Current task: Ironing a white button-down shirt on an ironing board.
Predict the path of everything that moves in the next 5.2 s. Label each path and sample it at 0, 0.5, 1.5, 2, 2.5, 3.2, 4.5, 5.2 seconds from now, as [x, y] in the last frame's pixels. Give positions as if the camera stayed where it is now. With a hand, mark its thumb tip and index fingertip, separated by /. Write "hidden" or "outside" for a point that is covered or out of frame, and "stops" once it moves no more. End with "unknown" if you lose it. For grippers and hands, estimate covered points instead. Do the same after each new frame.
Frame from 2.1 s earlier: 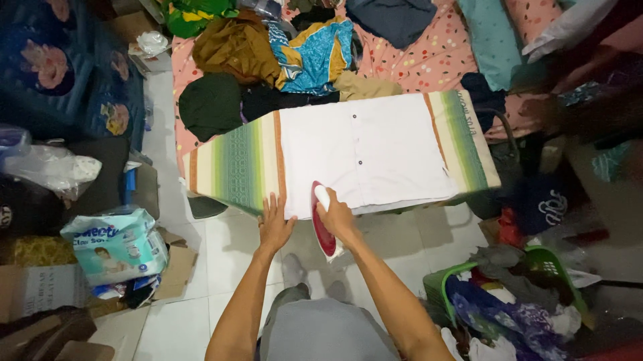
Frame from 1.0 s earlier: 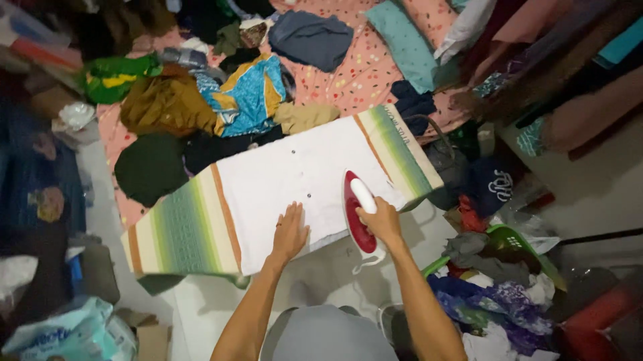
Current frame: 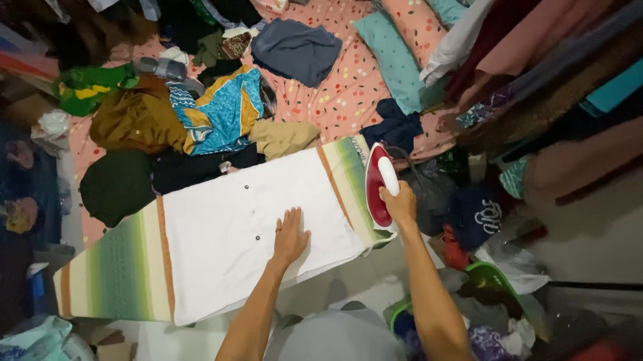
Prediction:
red and white iron: [381, 186] [375, 153] [379, 169] stops
white button-down shirt: [256, 231] [256, 231] [256, 231] [256, 231] [256, 231] [259, 233] [254, 211] [280, 239]
left hand: [308, 232]/[297, 209] [312, 231]/[296, 207] [311, 233]/[297, 211] [309, 242]/[297, 220] [258, 239]/[248, 224] [183, 217]/[166, 222] [192, 242]/[198, 217] [264, 294]/[275, 280]
right hand: [380, 188]/[390, 187] [376, 157]/[385, 150] [377, 181]/[388, 177] [375, 194]/[396, 188] [325, 203]/[330, 200] [310, 165]/[312, 170] [317, 187]/[304, 174] [331, 263]/[324, 264]

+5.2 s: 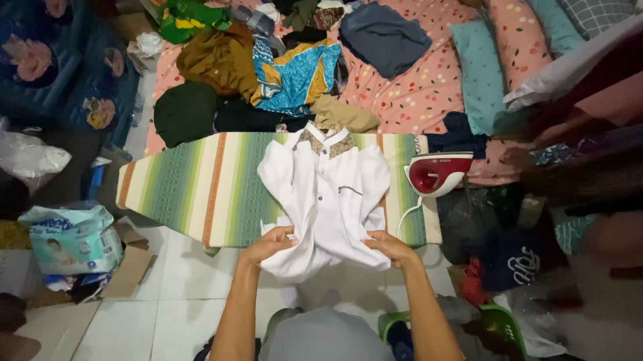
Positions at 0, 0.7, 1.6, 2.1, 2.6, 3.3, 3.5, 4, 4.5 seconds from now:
white button-down shirt: [323, 203] [324, 201] [313, 198] [311, 193] [310, 188] [378, 169] [360, 177] [333, 187] [317, 193]
left hand: [297, 243]/[308, 237] [293, 202]/[290, 198] [258, 177]/[260, 174] [313, 170]/[310, 161] [318, 153]/[312, 144] [383, 134]/[401, 139] [344, 143]/[365, 146] [281, 167]/[280, 168] [248, 169]/[246, 171]
right hand: [363, 242]/[355, 241] [364, 205]/[373, 197] [351, 185]/[354, 186] [337, 161]/[336, 167] [337, 147]/[331, 146] [407, 132]/[401, 125] [360, 137]/[368, 127] [289, 188]/[282, 185] [376, 175]/[382, 162]

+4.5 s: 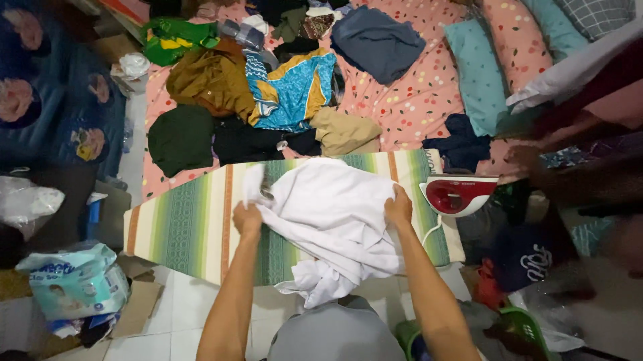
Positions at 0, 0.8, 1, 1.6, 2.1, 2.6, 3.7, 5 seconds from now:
white button-down shirt: [330, 221] [325, 213] [328, 216] [321, 214] [319, 218] [319, 217] [325, 234] [324, 238]
left hand: [255, 203]/[252, 205] [280, 221]/[275, 216] [262, 213]/[259, 208] [296, 237]/[294, 243] [315, 252]/[313, 264] [298, 266]/[304, 262] [265, 270]/[266, 270] [237, 285]/[244, 290]
right hand: [390, 198]/[395, 183] [366, 209]/[365, 216] [393, 186]/[398, 195] [358, 248]/[370, 241] [325, 283]/[334, 287] [358, 260]/[365, 252] [364, 269]/[363, 257] [403, 269]/[410, 275]

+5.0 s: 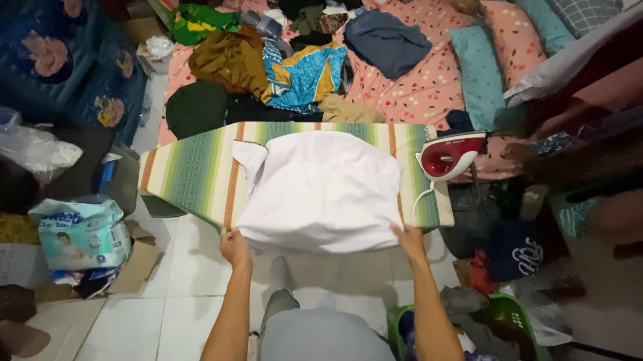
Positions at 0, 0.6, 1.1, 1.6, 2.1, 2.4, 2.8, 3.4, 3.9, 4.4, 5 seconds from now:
white button-down shirt: [320, 191] [321, 186] [323, 180] [322, 175] [320, 161] [320, 169] [320, 168] [322, 163] [315, 162] [317, 165] [320, 173]
left hand: [235, 227]/[241, 234] [250, 220]/[242, 220] [258, 185]/[252, 182] [259, 163]/[258, 161] [237, 130]/[236, 125] [245, 150]/[234, 146] [252, 151]/[244, 159] [242, 146]/[242, 148] [206, 146]/[202, 150] [250, 169]/[246, 176] [245, 195]/[241, 204]
right hand: [391, 225]/[397, 232] [387, 212]/[394, 206] [379, 185]/[385, 178] [376, 159]/[376, 155] [396, 115]/[397, 110] [388, 150]/[403, 142] [388, 155]/[391, 157] [408, 126]/[415, 126] [389, 161]/[404, 155] [386, 176]/[397, 182] [394, 195]/[403, 197]

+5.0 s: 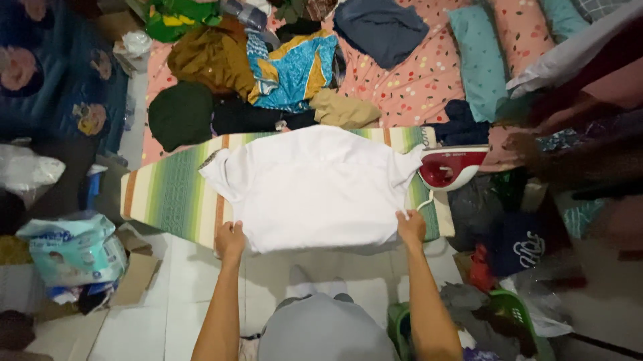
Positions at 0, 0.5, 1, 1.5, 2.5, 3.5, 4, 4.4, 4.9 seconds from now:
red and white iron: [451, 167] [451, 167] [451, 167] [457, 160] [363, 223] [350, 196] stops
left hand: [241, 221]/[237, 230] [237, 239]/[237, 247] [291, 227]/[272, 211] [316, 229]/[294, 206] [315, 225]/[290, 201] [315, 216]/[292, 186] stops
right hand: [397, 210]/[406, 211] [402, 222]/[408, 221] [439, 195]/[464, 191] [454, 173]/[464, 166] [357, 215]/[363, 221] [341, 181]/[351, 191] stops

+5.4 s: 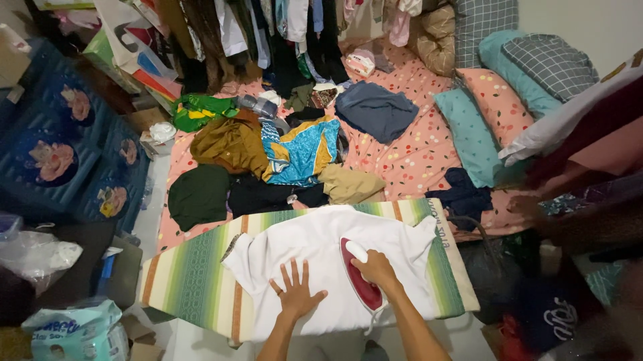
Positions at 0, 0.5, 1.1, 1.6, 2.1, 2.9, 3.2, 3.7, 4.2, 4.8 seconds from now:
red and white iron: [363, 274] [363, 275] [364, 276] [370, 277] [366, 284] [371, 278] [372, 276] [368, 289] [371, 291] [371, 297]
right hand: [353, 261]/[365, 264] [354, 263]/[364, 269] [354, 263]/[364, 271] [360, 262]/[372, 267] [357, 270]/[368, 273] [363, 263]/[375, 272] [365, 261]/[377, 268] [359, 275]/[370, 280] [362, 277]/[373, 281] [361, 284]/[370, 283]

